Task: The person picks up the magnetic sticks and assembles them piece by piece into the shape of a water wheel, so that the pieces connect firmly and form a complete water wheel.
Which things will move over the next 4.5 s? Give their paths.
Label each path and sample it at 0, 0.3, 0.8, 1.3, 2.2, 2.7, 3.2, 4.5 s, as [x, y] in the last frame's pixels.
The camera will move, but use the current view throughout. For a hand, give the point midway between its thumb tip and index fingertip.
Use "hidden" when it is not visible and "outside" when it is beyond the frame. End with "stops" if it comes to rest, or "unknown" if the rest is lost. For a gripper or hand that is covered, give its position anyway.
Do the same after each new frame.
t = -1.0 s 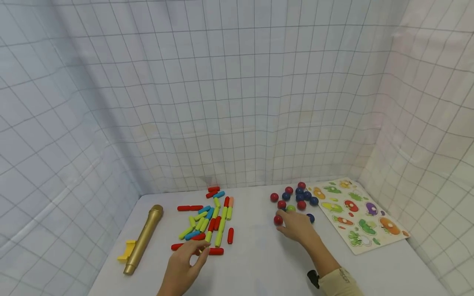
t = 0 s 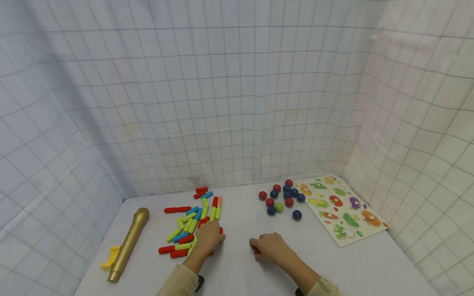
red magnetic ball: [257, 251] [259, 252] [246, 266] [248, 265] [250, 262] [249, 263] [252, 258] [249, 259]
red magnetic stick: [221, 231] [231, 242] [236, 274] [242, 282] [253, 281] [255, 281] [263, 274] hidden
red magnetic stick: [205, 252] [205, 252] [205, 252] [200, 252] [236, 265] [237, 275] [245, 273] [253, 277]
left hand: [213, 234] [223, 246] [228, 278] [219, 263] [229, 268] [227, 263] [200, 242] unknown
right hand: [247, 253] [249, 252] [237, 268] [238, 269] [239, 264] [237, 265] [243, 260] [240, 260]

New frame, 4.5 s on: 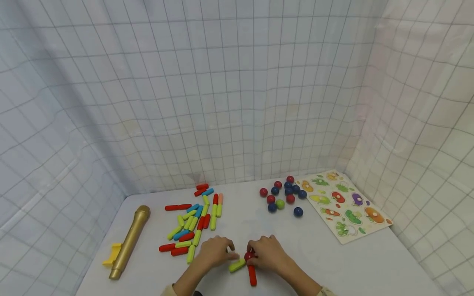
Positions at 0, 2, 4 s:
red magnetic stick: hidden [249, 243] [237, 256]
red magnetic stick: [253, 275] hidden [249, 243]
lime green magnetic stick: [213, 222] [238, 265] [255, 275]
lime green magnetic stick: [191, 254] [191, 254] [243, 273]

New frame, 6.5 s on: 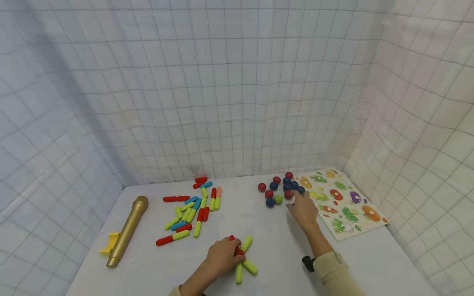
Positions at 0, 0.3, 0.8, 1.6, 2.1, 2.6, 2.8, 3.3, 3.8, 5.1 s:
red magnetic stick: hidden hidden hidden hidden [222, 237] [222, 236] [224, 235] [227, 235] [237, 233] [241, 233]
red magnetic stick: [233, 239] [238, 238] [242, 237] [250, 242] [248, 241] [248, 241] [250, 242] [249, 247] [250, 255] [249, 257]
red magnetic stick: hidden hidden hidden [234, 234] [235, 232] [235, 232] [237, 230] [239, 235] [246, 238] [250, 241]
lime green magnetic stick: [247, 243] [250, 247] [252, 248] [252, 254] [249, 254] [249, 253] [248, 255] [246, 258] [242, 263] [240, 264]
lime green magnetic stick: [250, 266] [246, 269] [244, 271] [237, 272] [232, 271] [230, 270] [228, 272] hidden hidden hidden
dark blue magnetic ball: [290, 212] [288, 213] [264, 239] [266, 254] [263, 256] [263, 256] [262, 260] [259, 267] [251, 279] [246, 281]
dark blue magnetic ball: [270, 202] [270, 202] [270, 202] [270, 201] [268, 212] [258, 236] [259, 238] [261, 244] [262, 259] [261, 264]
green magnetic ball: [278, 199] [278, 199] [278, 199] [278, 199] [278, 199] [278, 199] [278, 199] [277, 198] [274, 202] [258, 235]
right hand: [278, 202] [278, 215] [254, 242] [261, 203] [259, 213] [252, 236] [251, 236] [267, 201] [264, 204] [246, 241]

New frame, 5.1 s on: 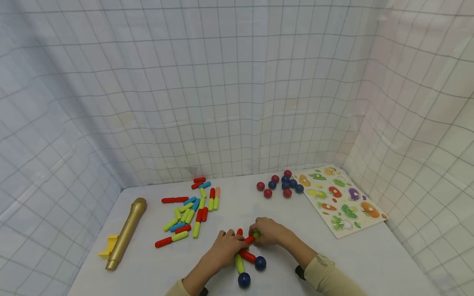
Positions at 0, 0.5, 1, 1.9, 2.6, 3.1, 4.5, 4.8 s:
red magnetic stick: [240, 233] [240, 238] [245, 241] [245, 242] [247, 243] [245, 244] [250, 250] [249, 252]
red magnetic stick: [248, 257] [244, 265] [241, 269] [240, 270] [238, 271] [237, 269] [232, 269] hidden
red magnetic stick: [249, 240] [247, 248] [248, 253] [248, 254] [248, 256] [248, 256] [246, 263] [242, 264]
lime green magnetic stick: [239, 264] [234, 273] hidden hidden hidden hidden hidden hidden
lime green magnetic stick: hidden hidden [214, 249] [215, 247] [216, 244] [216, 244] [227, 235] [231, 233]
lime green magnetic stick: hidden hidden hidden [227, 236] [231, 236] hidden [243, 236] [247, 237]
dark blue magnetic ball: [244, 280] [236, 289] [226, 288] [223, 287] [220, 285] [219, 284] hidden [205, 259]
dark blue magnetic ball: [260, 263] [255, 274] [248, 282] [245, 283] [241, 285] [240, 285] [227, 284] [220, 281]
green magnetic ball: [256, 234] [255, 243] [260, 252] [260, 255] [260, 258] [260, 259] [256, 275] [250, 278]
red magnetic ball: [267, 193] [267, 193] [267, 193] [257, 227] [253, 237] [256, 237] [263, 250] [262, 254]
red magnetic ball: [287, 193] [287, 193] [287, 193] [287, 193] [287, 193] [287, 193] [249, 226] [253, 229]
right hand: [245, 241] [242, 249] [265, 192] [247, 230] [241, 243] unknown

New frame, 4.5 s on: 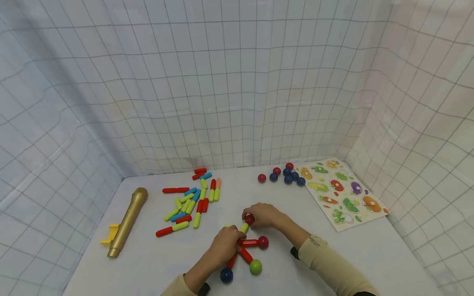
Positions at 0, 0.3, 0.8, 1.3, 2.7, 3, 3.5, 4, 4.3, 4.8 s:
red magnetic ball: hidden hidden hidden hidden [234, 243] [234, 242] [247, 240] stops
red magnetic stick: [250, 243] [249, 245] [249, 244] [246, 256] [248, 256] hidden hidden hidden hidden [262, 245]
red magnetic stick: [232, 261] hidden hidden hidden [223, 253] [224, 251] [240, 253] stops
red magnetic stick: [246, 255] [242, 256] [241, 255] [236, 263] [236, 260] [236, 259] [253, 257] [254, 254] stops
lime green magnetic stick: hidden hidden hidden hidden [222, 242] [223, 238] [235, 240] stops
lime green magnetic stick: [227, 227] [231, 226] [234, 225] [239, 231] [238, 226] [241, 225] [247, 225] stops
lime green magnetic stick: [244, 229] [247, 230] [247, 233] [249, 244] hidden hidden hidden [256, 234] stops
dark blue magnetic ball: hidden [205, 251] [206, 246] [207, 242] [209, 239] [213, 232] [221, 240] stops
dark blue magnetic ball: [227, 275] [220, 272] [219, 268] hidden [211, 263] [212, 260] [230, 267] stops
green magnetic ball: [256, 267] [249, 271] [247, 269] [237, 276] [237, 277] [236, 277] [259, 273] [260, 270] stops
red magnetic ball: [263, 243] [262, 247] [261, 248] [258, 266] [257, 263] [257, 266] [264, 260] [271, 255] [275, 253] [275, 252]
red magnetic ball: [250, 220] [253, 223] [258, 226] [262, 243] hidden [265, 237] hidden hidden hidden hidden
red magnetic ball: [261, 178] [261, 178] [261, 180] [256, 192] [240, 217] [242, 217] [246, 216] stops
peach magnetic stick: [218, 183] [218, 183] [218, 183] [218, 183] [218, 183] [218, 183] [219, 182] [226, 190] [230, 195] [238, 205]
left hand: [235, 244] [234, 240] [234, 240] [234, 248] [207, 240] [211, 235] [214, 188] [211, 186] [215, 184] [234, 204]
right hand: [241, 222] [243, 227] [248, 185] [246, 197] [224, 242] [225, 245] [238, 243] [240, 237] [242, 237] [242, 233]

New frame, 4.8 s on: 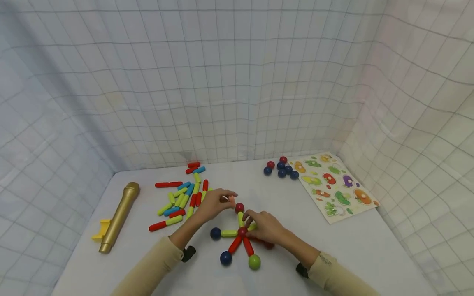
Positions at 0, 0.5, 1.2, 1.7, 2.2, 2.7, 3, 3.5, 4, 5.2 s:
peach magnetic stick: [232, 200] [234, 215] [233, 214] [229, 214] [230, 215] [230, 215] [230, 216] [233, 217] [243, 224] [238, 230]
left hand: [228, 198] [233, 216] [231, 217] [225, 213] [225, 215] [225, 216] [225, 216] [229, 218] [239, 226] [233, 234]
right hand: [236, 228] [242, 224] [242, 224] [243, 224] [243, 224] [243, 225] [243, 225] [241, 225] [236, 229] [277, 173]

